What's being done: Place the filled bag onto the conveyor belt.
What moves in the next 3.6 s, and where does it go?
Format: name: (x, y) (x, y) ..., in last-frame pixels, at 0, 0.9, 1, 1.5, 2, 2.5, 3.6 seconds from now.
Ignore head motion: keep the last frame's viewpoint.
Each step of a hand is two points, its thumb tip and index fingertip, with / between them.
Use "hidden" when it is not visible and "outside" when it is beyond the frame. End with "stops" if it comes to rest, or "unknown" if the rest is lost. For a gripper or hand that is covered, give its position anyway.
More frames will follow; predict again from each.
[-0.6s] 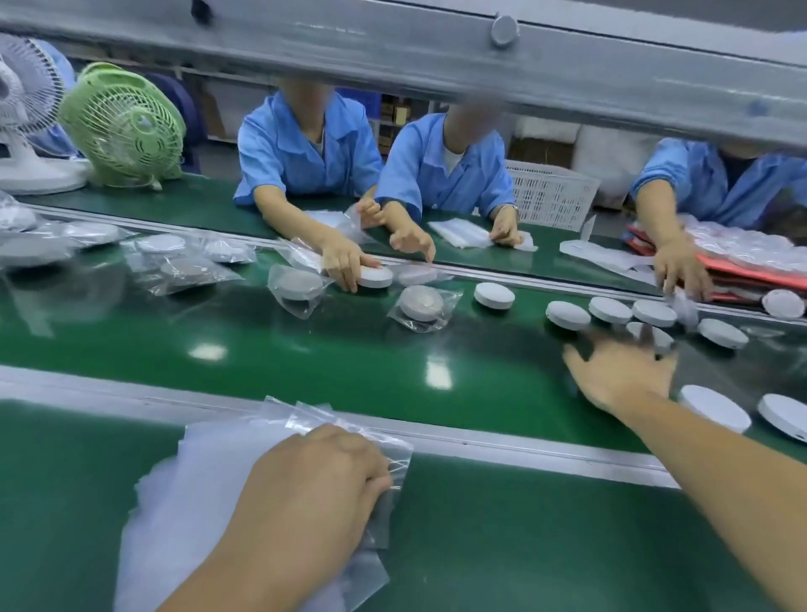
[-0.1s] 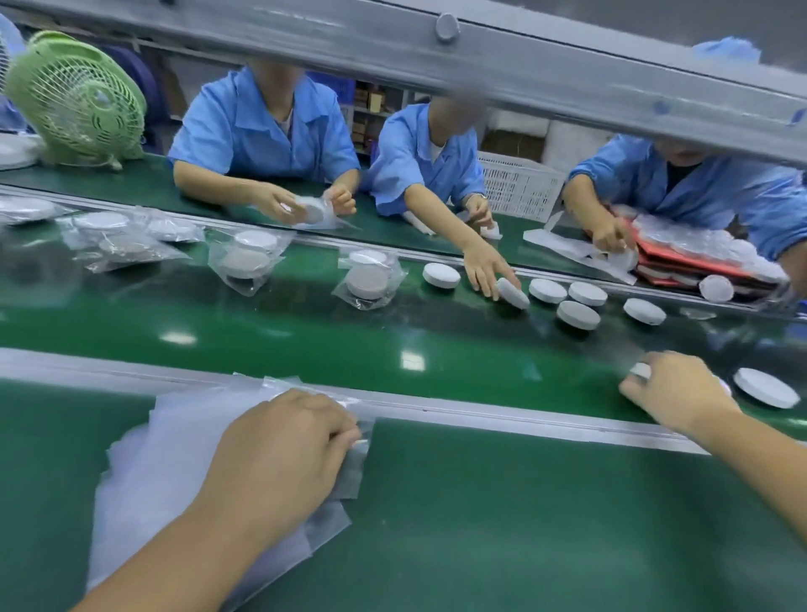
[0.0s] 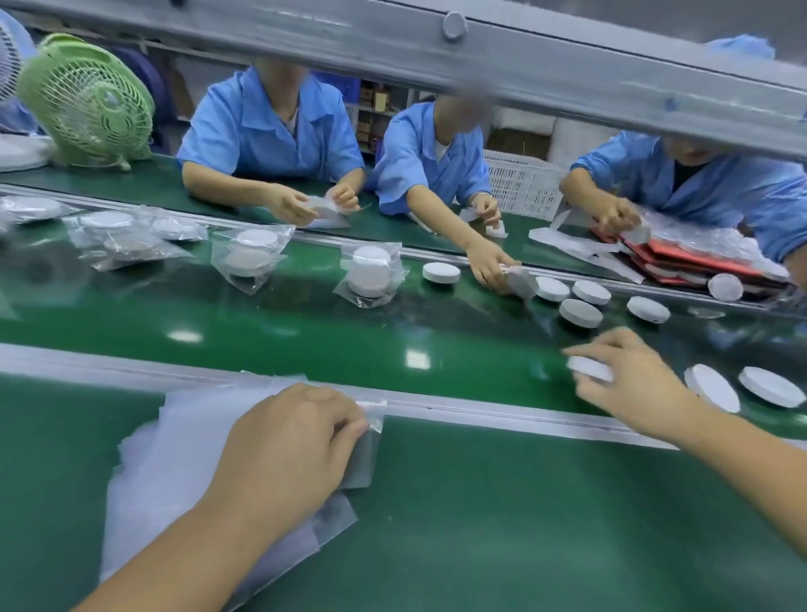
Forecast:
white round disc: (591, 368) (380, 360) (409, 323) (402, 269) stops
clear plastic bag: (343, 435) (382, 366) (410, 322) (404, 272) stops
white round disc: (712, 387) (712, 387) (712, 387) (712, 387) (529, 369) (389, 418) (388, 267)
clear plastic bag: hidden hidden hidden (337, 431) (348, 431) (390, 433) (383, 272)
left hand: (362, 414)/(360, 428) (368, 383)/(368, 352) (366, 416)/(360, 390) (377, 446)/(386, 439) (367, 411)/(370, 416) (424, 473)/(419, 384) (379, 432)/(388, 428)
right hand: (574, 379)/(562, 356) (384, 344)/(385, 335) (414, 302)/(412, 298) (499, 302)/(513, 324) (529, 379)/(514, 360) (405, 438)/(412, 399) (559, 340)/(599, 329)

